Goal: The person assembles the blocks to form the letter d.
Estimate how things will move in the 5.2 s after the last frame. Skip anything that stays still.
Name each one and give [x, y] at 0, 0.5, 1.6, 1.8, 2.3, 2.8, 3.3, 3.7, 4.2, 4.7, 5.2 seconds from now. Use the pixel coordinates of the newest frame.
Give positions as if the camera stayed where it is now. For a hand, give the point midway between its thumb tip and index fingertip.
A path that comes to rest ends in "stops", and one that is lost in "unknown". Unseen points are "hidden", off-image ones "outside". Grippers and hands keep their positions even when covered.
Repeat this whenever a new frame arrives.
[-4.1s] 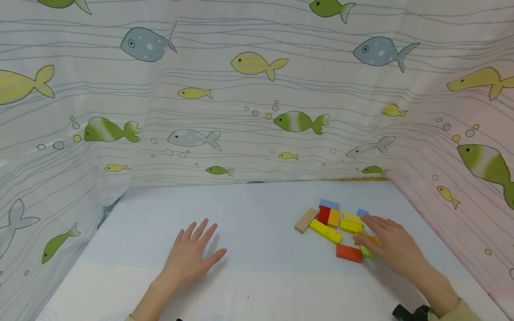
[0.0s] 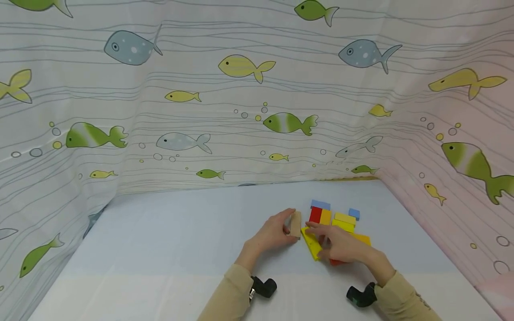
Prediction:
long plain wooden block: [296, 225] [296, 226] [272, 250] [271, 259] [266, 276] [269, 283] [275, 285] stops
long yellow block: [312, 243] [310, 243] [305, 249] [303, 251] [299, 247] [287, 242] [278, 243] [274, 247] stops
left hand: [292, 226] [293, 226] [268, 251] [267, 259] [263, 278] [263, 284] [268, 287] stops
right hand: [306, 245] [304, 245] [299, 250] [297, 251] [292, 250] [280, 243] [271, 245] [267, 248] stops

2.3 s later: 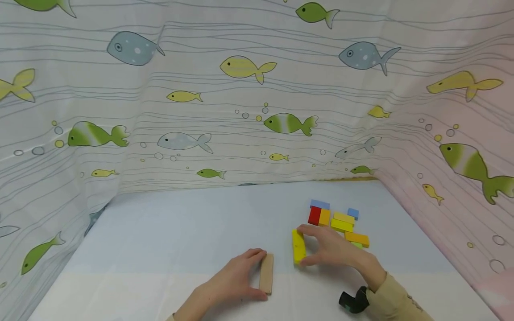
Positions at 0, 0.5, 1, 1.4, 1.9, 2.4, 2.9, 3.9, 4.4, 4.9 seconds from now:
long plain wooden block: [267, 274] [269, 281] [275, 283] stops
long yellow block: [299, 246] [287, 241] [278, 242] [274, 246] stops
left hand: [263, 276] [264, 282] [269, 285] stops
right hand: [292, 248] [281, 242] [272, 244] [268, 247] [270, 245] [268, 245] [268, 246] [268, 246] [270, 242] [284, 236]

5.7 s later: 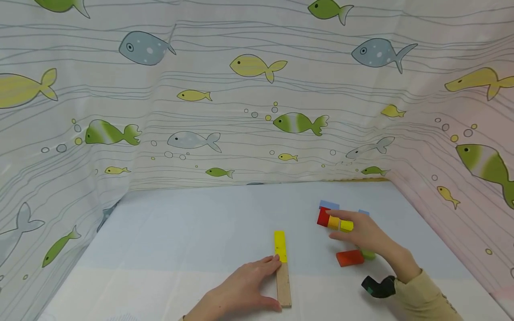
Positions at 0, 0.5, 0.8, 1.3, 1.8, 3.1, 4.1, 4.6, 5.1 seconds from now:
short yellow-orange block: [334, 222] [334, 222] [334, 222] [334, 219] [334, 219] [335, 220] [332, 218] [324, 217] [312, 215]
right hand: [325, 225] [333, 219] [331, 219] [333, 221] [333, 222] [335, 222] [331, 219] [325, 219] [312, 216]

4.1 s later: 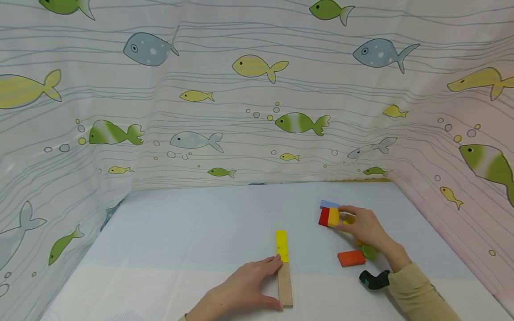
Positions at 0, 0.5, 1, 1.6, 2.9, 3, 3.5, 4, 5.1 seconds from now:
short yellow-orange block: [333, 218] [326, 217] [314, 215] [296, 214] [281, 221] stops
right hand: [333, 219] [326, 219] [313, 216] [295, 216] [278, 222] stops

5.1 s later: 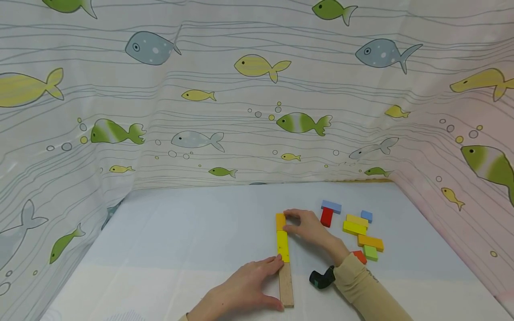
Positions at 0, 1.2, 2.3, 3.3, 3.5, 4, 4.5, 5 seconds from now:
short dark red block: [327, 217] [327, 217] [326, 217] [325, 217] [325, 217] [317, 217] [303, 215] [293, 211]
right hand: [279, 221] [315, 218] [325, 216] [324, 218] [323, 218] [316, 217] [301, 215] [289, 211]

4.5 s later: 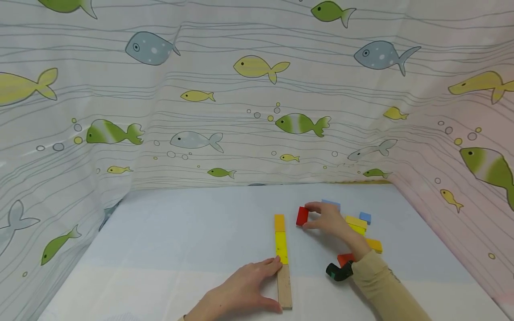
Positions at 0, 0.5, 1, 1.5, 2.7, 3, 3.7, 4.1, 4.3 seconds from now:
short dark red block: [302, 217] [291, 212] [283, 208] [281, 207] stops
right hand: [300, 216] [288, 212] [280, 208] [278, 206] [275, 208] stops

